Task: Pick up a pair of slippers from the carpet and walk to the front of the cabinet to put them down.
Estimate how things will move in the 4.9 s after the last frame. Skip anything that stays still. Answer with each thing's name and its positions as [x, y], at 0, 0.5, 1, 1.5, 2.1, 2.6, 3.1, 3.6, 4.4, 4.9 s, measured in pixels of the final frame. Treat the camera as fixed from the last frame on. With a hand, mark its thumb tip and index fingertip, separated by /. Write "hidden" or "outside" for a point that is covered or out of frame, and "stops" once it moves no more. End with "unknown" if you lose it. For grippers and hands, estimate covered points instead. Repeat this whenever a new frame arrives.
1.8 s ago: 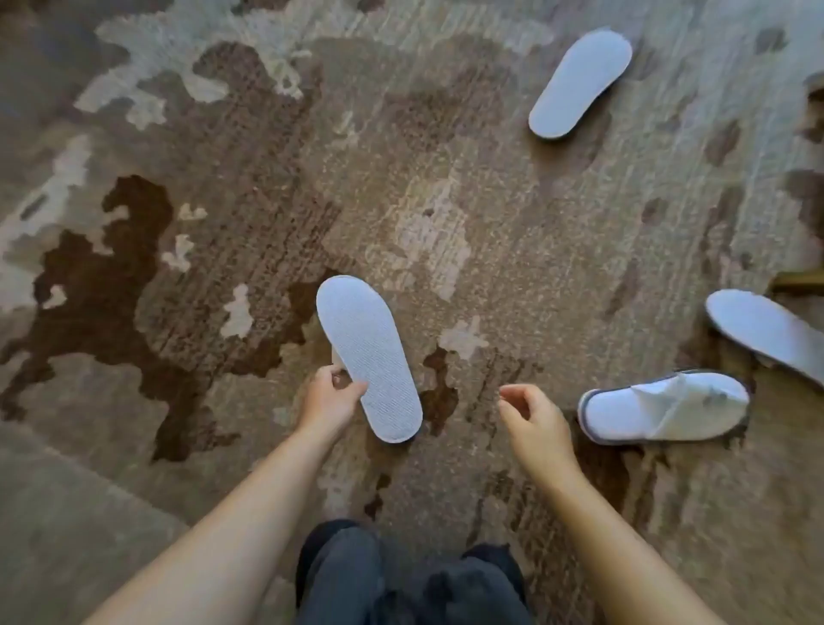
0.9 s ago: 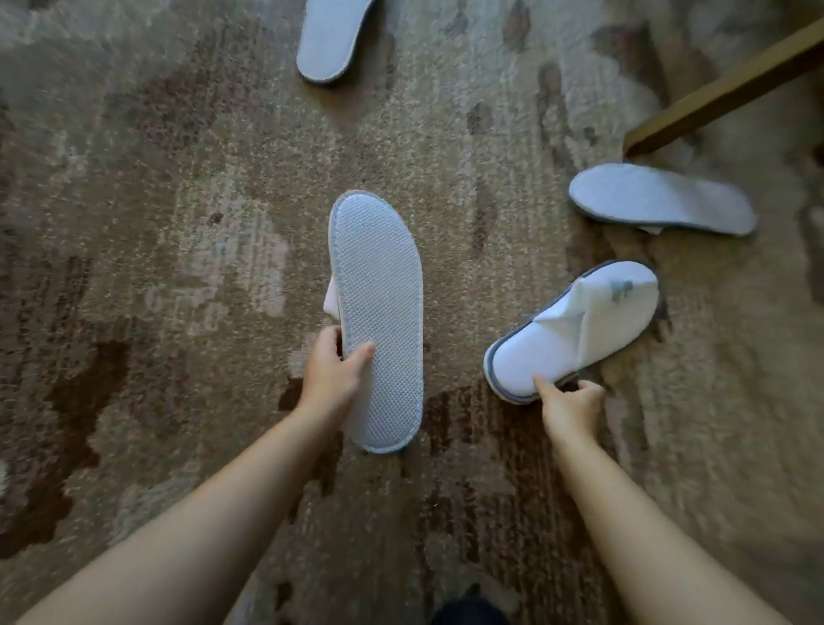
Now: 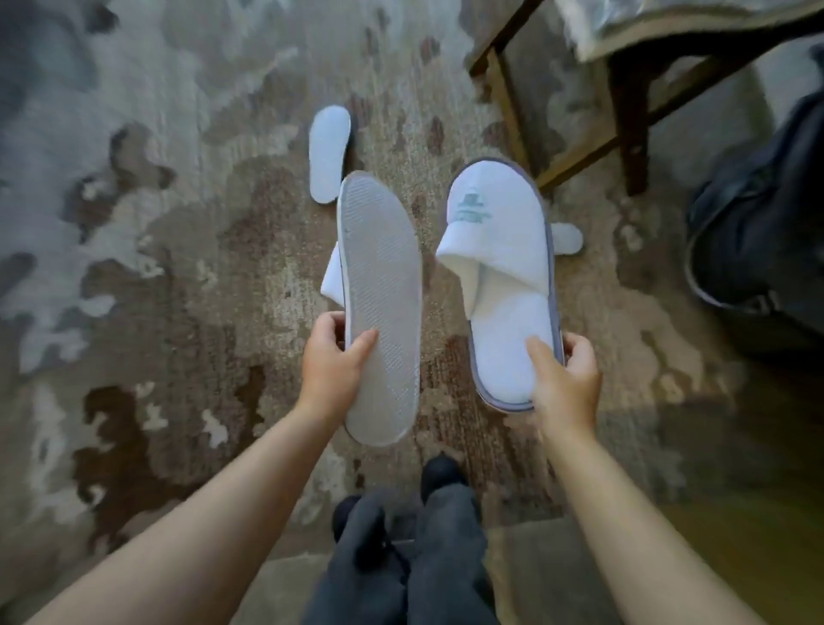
white hotel slipper with gray trim: [380, 307] [647, 164] hidden hidden hidden hidden outside outside outside outside
white hotel slipper with gray trim: [502, 283] outside hidden hidden hidden hidden outside outside outside outside
left hand: [372, 324]/[363, 320] [580, 197]/[568, 173] unknown
right hand: [530, 334]/[544, 332] outside unknown

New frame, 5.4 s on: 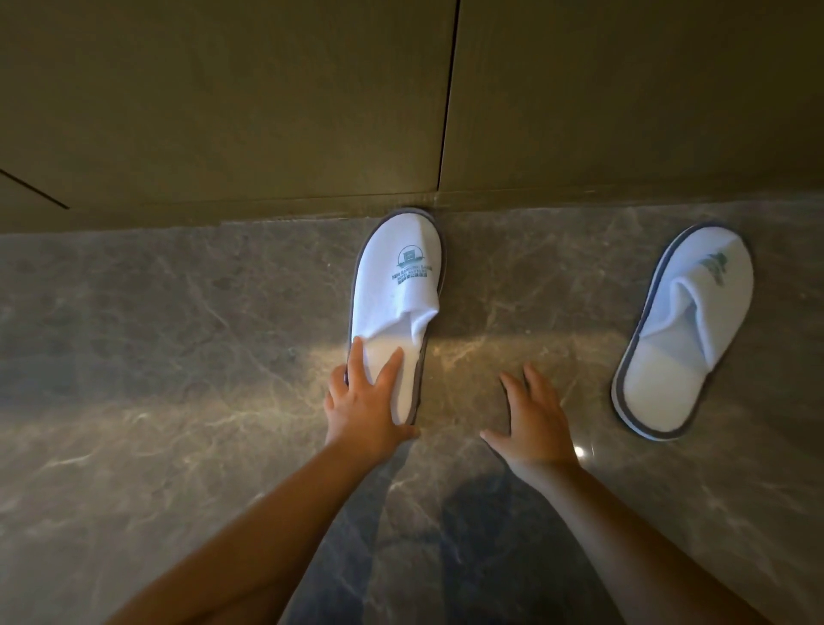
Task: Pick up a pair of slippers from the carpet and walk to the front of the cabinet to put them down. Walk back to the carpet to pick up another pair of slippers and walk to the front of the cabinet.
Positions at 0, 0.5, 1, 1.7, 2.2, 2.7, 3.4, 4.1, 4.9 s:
white hotel slipper with gray trim: [394, 316] [370, 326] [367, 322] [369, 321] [364, 326] [363, 326] [332, 360] [332, 360] hidden
white hotel slipper with gray trim: [685, 331] [685, 331] [685, 331] [603, 326] [493, 317] [484, 318] [465, 320] [465, 320] hidden
left hand: [420, 425]/[395, 346] [414, 417]/[359, 354] [420, 417]/[375, 343] [416, 422]/[384, 347] [397, 437]/[377, 355] [396, 438]/[378, 358] [314, 433]/[297, 379] unknown
right hand: [474, 421]/[499, 363] [473, 422]/[498, 367] [542, 401]/[583, 359] [557, 424]/[626, 380] [465, 414]/[528, 353] [445, 415]/[509, 361] [452, 377]/[503, 294] unknown

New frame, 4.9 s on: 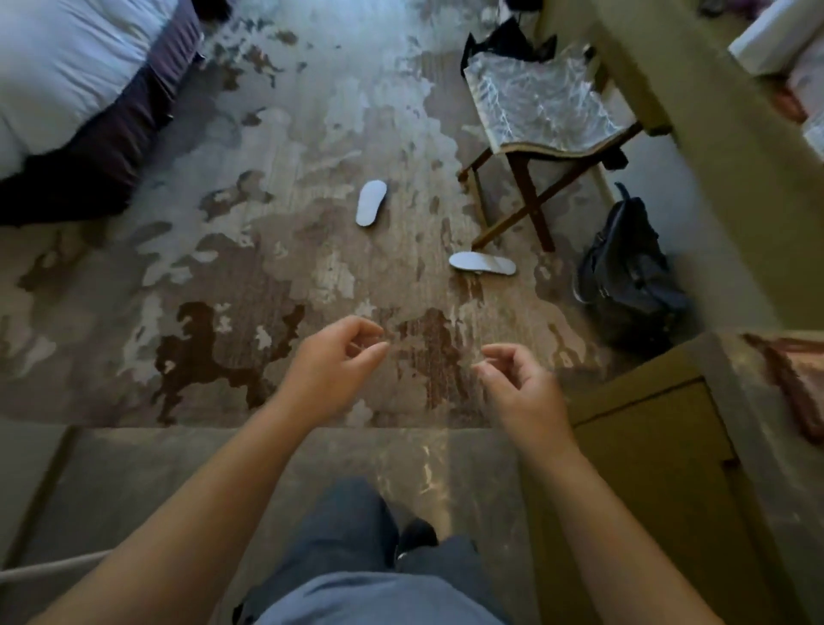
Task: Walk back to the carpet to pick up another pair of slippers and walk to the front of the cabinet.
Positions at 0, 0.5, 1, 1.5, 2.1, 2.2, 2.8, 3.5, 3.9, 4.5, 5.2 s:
white hotel slipper with gray trim: [371, 202] [371, 202] [371, 202] [371, 202] [373, 202] [375, 201] [434, 223] [418, 189] [414, 102] [518, 116] outside
white hotel slipper with gray trim: [483, 263] [483, 263] [483, 263] [483, 263] [483, 263] [483, 263] [480, 264] [445, 227] [428, 153] [481, 179] outside
left hand: [386, 339]/[389, 332] [309, 153]/[310, 154] [342, 81]/[341, 85] [354, 170]/[349, 173] [371, 222]/[357, 219] [373, 222]/[363, 221] [423, 239]/[419, 235] [407, 206]/[403, 201] [399, 126]/[394, 116] [480, 127]/[487, 121] outside
right hand: [479, 357]/[477, 346] [391, 135]/[387, 127] [412, 102]/[410, 99] [398, 159]/[399, 159] [398, 234]/[400, 234] [401, 234]/[403, 234] [457, 261]/[473, 271] [434, 226]/[441, 233] [440, 145]/[442, 140] [498, 165]/[505, 164] outside

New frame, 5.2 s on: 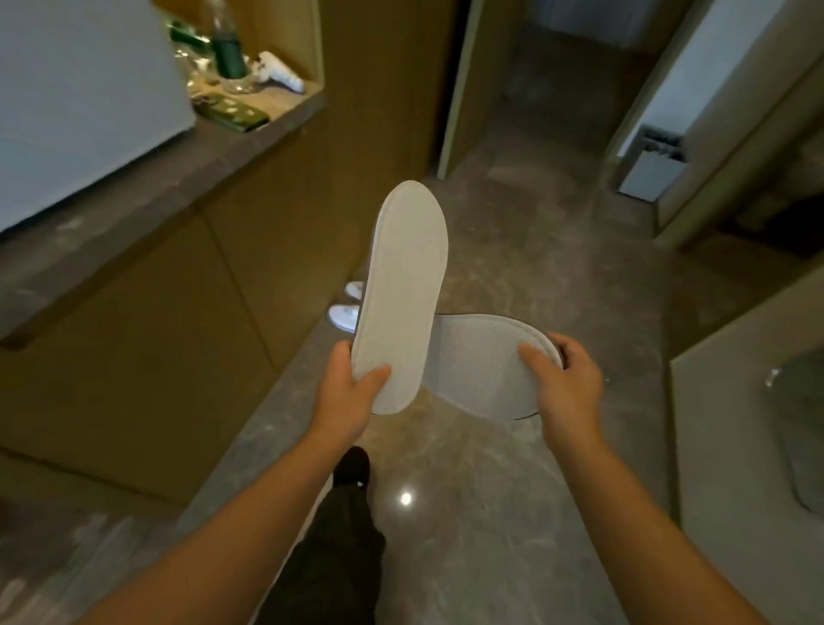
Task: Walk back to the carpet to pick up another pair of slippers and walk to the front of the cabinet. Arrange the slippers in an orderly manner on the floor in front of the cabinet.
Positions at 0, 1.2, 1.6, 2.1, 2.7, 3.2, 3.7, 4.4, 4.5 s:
white hotel slipper with gray trim: [400, 296] [511, 105] [459, 127] [430, 198] [415, 228] [424, 226] [414, 230] [401, 261] [402, 260]
white hotel slipper with gray trim: [479, 365] [532, 170] [485, 176] [450, 224] [419, 241] stops
left hand: [386, 360]/[367, 346] [502, 139]/[486, 142] [457, 156]/[450, 157] [432, 218]/[425, 220] [413, 246]/[408, 245] [426, 250]/[423, 247] [421, 253]/[406, 249] [404, 293]/[389, 288] [407, 289]/[391, 284]
right hand: [520, 343]/[530, 335] [559, 138]/[564, 139] [503, 151]/[505, 153] [463, 214]/[463, 214] [437, 240]/[442, 238] [417, 237]/[421, 237] [418, 245]/[414, 242] [409, 271]/[407, 262] [410, 278]/[408, 263]

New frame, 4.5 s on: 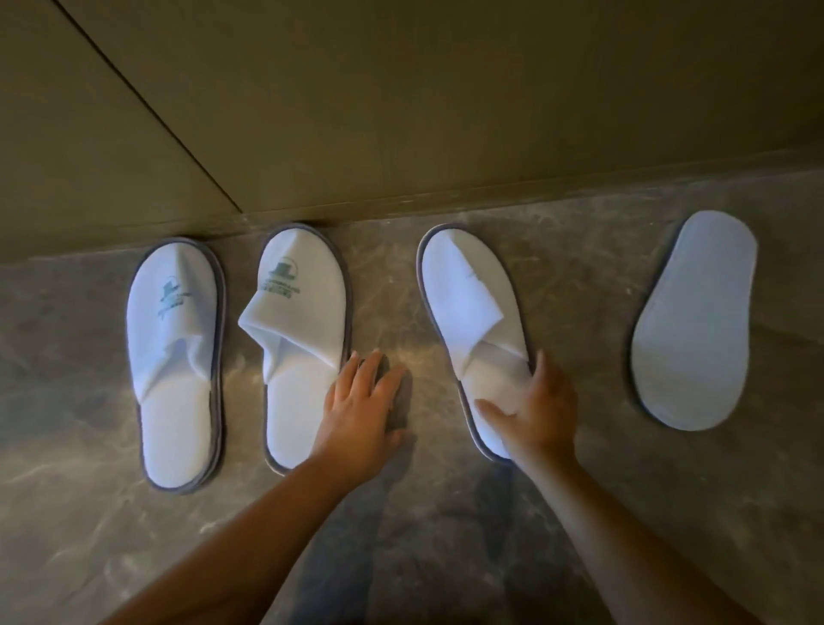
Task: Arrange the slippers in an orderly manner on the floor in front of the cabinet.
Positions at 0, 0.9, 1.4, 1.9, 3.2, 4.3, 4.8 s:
white hotel slipper with gray trim: [479, 340] [667, 295] [584, 323] stops
white hotel slipper with gray trim: [695, 321] [695, 321] [714, 300] [786, 318] [570, 319] [421, 344] [422, 329]
left hand: [411, 420]/[398, 354] [504, 427]/[508, 343] [530, 426]/[525, 344] [736, 378]/[764, 258] [578, 396]/[587, 324] [455, 459]/[429, 365] [458, 446]/[439, 362]
right hand: [473, 397]/[539, 349] [575, 376]/[630, 332] [706, 381]/[770, 388] outside [608, 305]/[637, 290] [481, 409]/[493, 355] [482, 407]/[493, 355]

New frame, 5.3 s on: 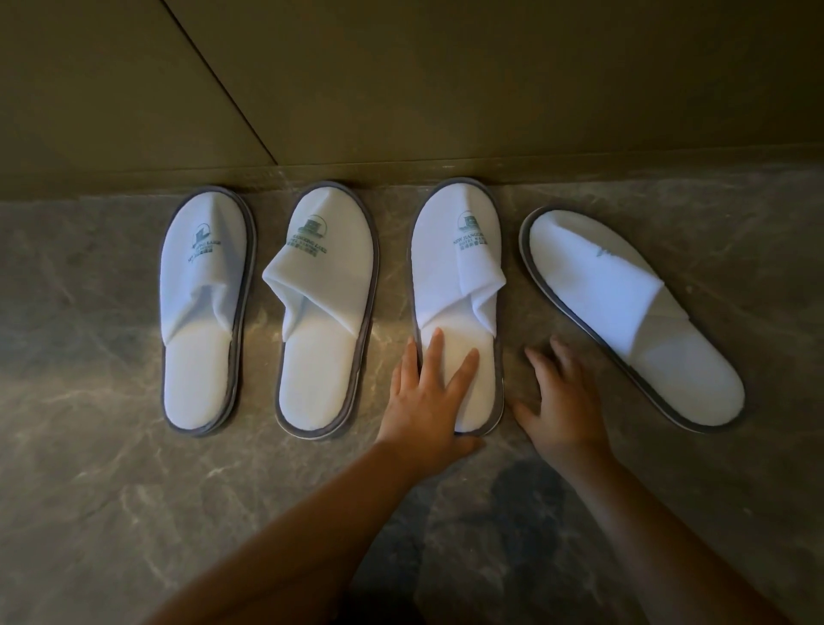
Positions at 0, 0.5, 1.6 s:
white hotel slipper with gray trim: [632, 316] [641, 310] [610, 308]
left hand: [483, 433]/[473, 345] [502, 420]/[494, 332] [503, 421]/[494, 336]
right hand: [507, 395]/[523, 342] [590, 365]/[671, 311] [552, 410]/[618, 353]

